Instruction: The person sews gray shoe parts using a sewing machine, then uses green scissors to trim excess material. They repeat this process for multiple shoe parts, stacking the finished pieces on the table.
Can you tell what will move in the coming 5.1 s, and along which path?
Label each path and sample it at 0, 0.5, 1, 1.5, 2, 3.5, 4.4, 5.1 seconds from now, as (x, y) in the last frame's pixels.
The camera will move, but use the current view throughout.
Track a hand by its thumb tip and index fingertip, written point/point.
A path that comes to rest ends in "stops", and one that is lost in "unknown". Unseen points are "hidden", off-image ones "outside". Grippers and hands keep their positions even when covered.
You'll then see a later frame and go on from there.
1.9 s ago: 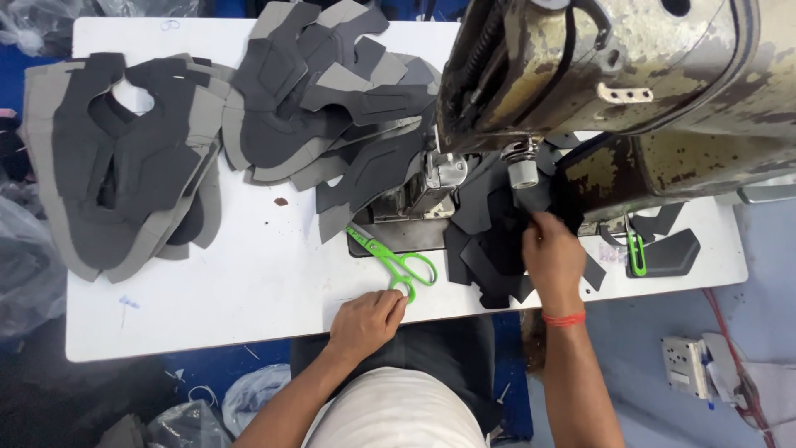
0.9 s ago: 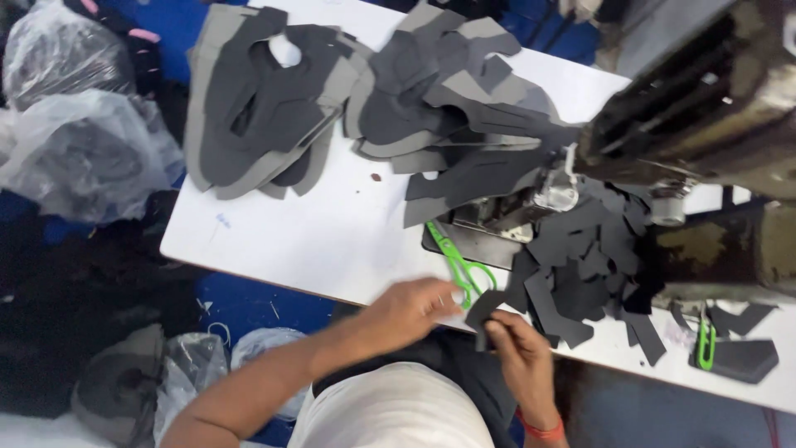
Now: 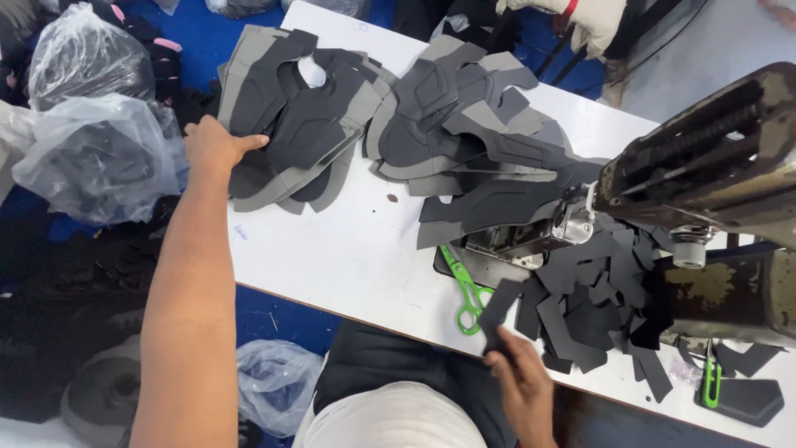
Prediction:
gray and black shoe upper: (292, 122) (282, 138) (398, 255) (574, 347) (558, 342) (516, 325) (503, 314) (504, 321)
small black angled strip: (499, 314) (450, 363) (441, 384) (631, 396) (588, 385) (491, 371) (473, 339) (473, 345)
left hand: (266, 141)/(212, 128) (255, 127)/(246, 116) (336, 317)/(336, 278) (529, 371)/(524, 353) (511, 344)/(509, 338) (486, 370)/(486, 345) (473, 335)/(472, 320) (487, 354)/(487, 344)
right hand: (501, 352)/(507, 333) (468, 405)/(461, 385) (461, 421)/(431, 375) (624, 399)/(610, 393) (596, 398)/(607, 376) (550, 385)/(544, 357) (504, 364)/(506, 336) (503, 375)/(503, 355)

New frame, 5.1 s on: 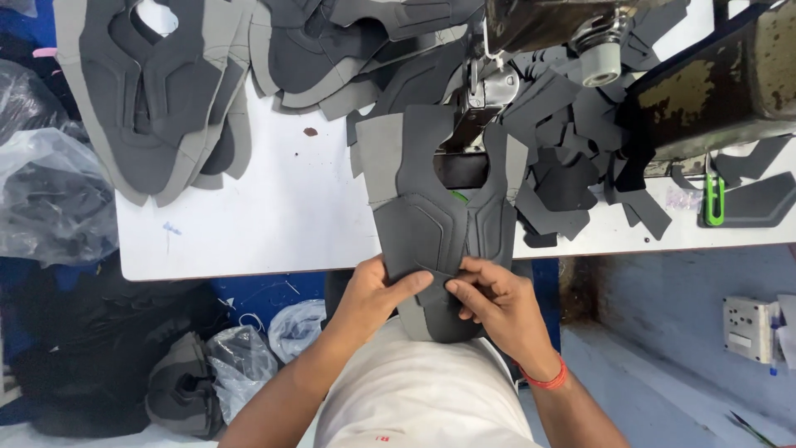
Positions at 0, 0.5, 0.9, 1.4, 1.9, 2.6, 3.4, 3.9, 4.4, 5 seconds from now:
gray and black shoe upper: (445, 230) (449, 241) (465, 240) (472, 242) (471, 242) (471, 239) (463, 242) (453, 241) (484, 239) (491, 236)
small black angled strip: (414, 268) (408, 267) (406, 264) (406, 263) (406, 265) (406, 264) (408, 269) (413, 276) (454, 277) (461, 269)
left hand: (423, 272)/(427, 261) (433, 285)/(434, 275) (436, 280)/(433, 271) (437, 278)/(434, 276) (438, 282)/(433, 273) (439, 279)/(432, 269) (441, 286)/(437, 267) (445, 295)/(446, 274) (476, 298)/(469, 277) (464, 237)/(452, 239)
right hand: (456, 286)/(453, 266) (523, 272)/(541, 246) (517, 280)/(530, 241) (513, 281)/(530, 241) (513, 282)/(529, 241) (513, 282)/(527, 244) (516, 267)/(544, 228) (469, 295)/(468, 260) (498, 297)/(505, 270) (502, 288)/(512, 253)

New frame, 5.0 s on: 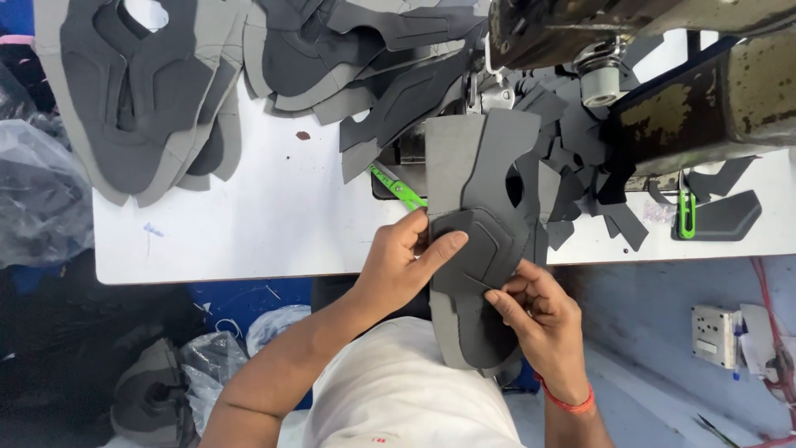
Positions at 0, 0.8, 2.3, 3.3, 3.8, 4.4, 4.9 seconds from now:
gray and black shoe upper: (485, 243) (486, 231) (476, 172) (478, 148) (473, 144) (474, 124) (463, 109)
small black angled strip: (455, 274) (455, 260) (454, 191) (454, 162) (450, 156) (452, 135) (452, 112)
left hand: (461, 243)/(448, 244) (460, 207)/(456, 216) (458, 122)/(452, 139) (451, 107)/(443, 110) (445, 168)/(428, 122) (445, 148)/(433, 105) (442, 115)/(428, 68)
right hand: (493, 294)/(504, 259) (496, 292)/(514, 256) (497, 224)/(527, 167) (497, 190)/(530, 126) (498, 191)/(524, 131) (497, 167)/(524, 109) (493, 155)/(503, 154)

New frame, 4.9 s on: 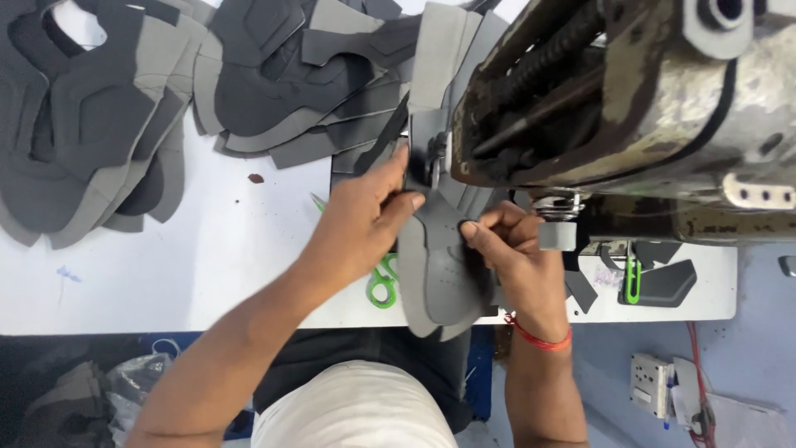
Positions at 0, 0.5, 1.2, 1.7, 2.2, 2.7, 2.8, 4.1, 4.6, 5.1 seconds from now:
gray and black shoe upper: (442, 187) (433, 193) (421, 196) (419, 196) (416, 184) (422, 184) (424, 185) (427, 162) (432, 158) (427, 149)
small black angled strip: (430, 189) (433, 192) (421, 186) (418, 185) (423, 158) (425, 135) (429, 136) (394, 158) (393, 158) (388, 152)
left hand: (419, 200)/(408, 146) (425, 158)/(452, 140) (424, 215)/(415, 164) (420, 213)/(415, 166) (422, 192)/(428, 143) (428, 166)/(427, 121) (432, 167)/(433, 120) (423, 185)/(400, 154) (425, 186)/(391, 150) (423, 185)/(388, 148)
right hand: (470, 232)/(480, 230) (445, 222)/(472, 177) (467, 209)/(472, 176) (467, 206)/(468, 178) (467, 194)/(464, 195) (478, 256)/(457, 292) (479, 263)/(432, 305) (525, 242)/(519, 211) (529, 221)/(525, 200) (470, 248)/(474, 226)

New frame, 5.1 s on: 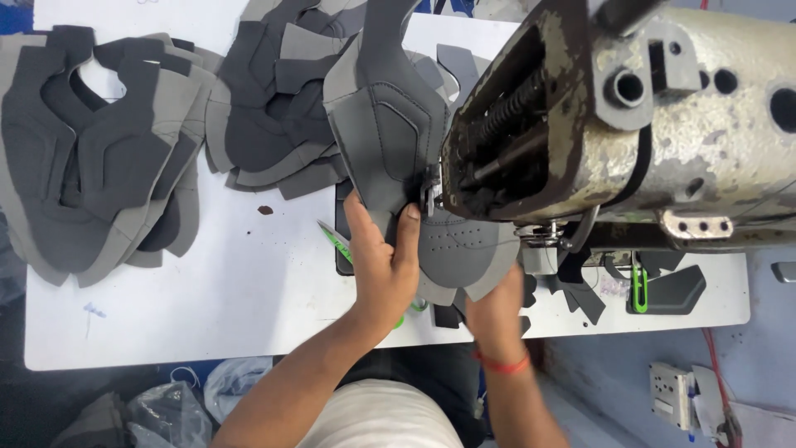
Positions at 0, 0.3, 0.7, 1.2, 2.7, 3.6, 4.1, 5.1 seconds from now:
green-handled scissors: (345, 249) (377, 280) (378, 283) (353, 365) (348, 280) stops
gray and black shoe upper: (313, 72) (313, 72) (308, 71) (196, 180) (267, 119) stops
pile of black fabric pieces: (522, 292) (522, 292) (522, 292) (522, 292) (522, 292) (517, 279) (512, 278) (547, 233)
left hand: (412, 210)/(378, 177) (331, 144)/(305, 99) (361, 100)/(364, 88) (205, 228)/(153, 173) (400, 351)/(398, 316) (466, 306)/(444, 291) (462, 305)/(446, 296) (467, 306)/(462, 291)
right hand: (465, 265)/(468, 244) (392, 319)/(402, 295) (393, 317)/(406, 312) (374, 429)/(382, 394) (513, 324)/(554, 310) (488, 307)/(526, 284) (475, 307)/(491, 301) (558, 278)/(581, 244)

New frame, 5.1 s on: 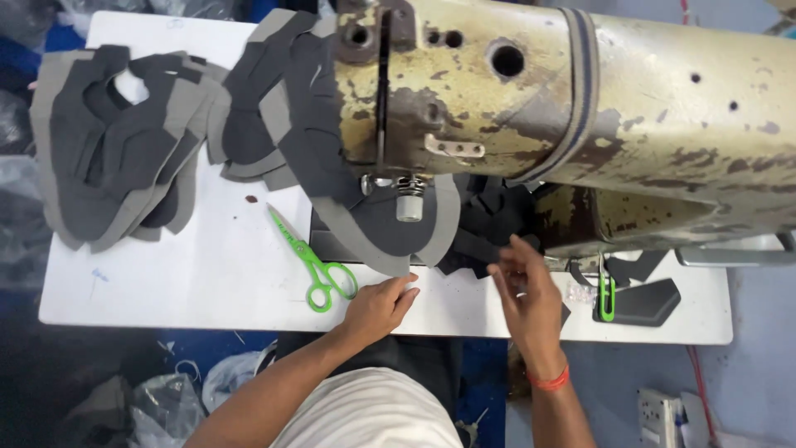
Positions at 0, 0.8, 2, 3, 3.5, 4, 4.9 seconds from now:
gray and black shoe upper: (342, 174) (347, 166) (327, 142) (347, 151) stops
gray and black shoe upper: (112, 149) (112, 149) (112, 149) (112, 149) (112, 149) (112, 149) (36, 140)
small black angled strip: (317, 168) (308, 165) (306, 167) (339, 191) stops
small black angled strip: hidden hidden hidden hidden (539, 201) (238, 290) (299, 262)
pile of black fabric pieces: (491, 230) (429, 233) stops
left hand: (415, 294)/(413, 280) (335, 171)/(345, 159) (342, 160)/(347, 155) (309, 318)/(294, 321) (308, 323)/(295, 320) (157, 226)/(165, 222) outside
right hand: (493, 270)/(514, 238) (379, 258)/(404, 215) (421, 178)/(419, 182) (562, 70)/(561, 67) (517, 209)/(523, 203) (267, 300)/(264, 286) (325, 284)/(320, 274)

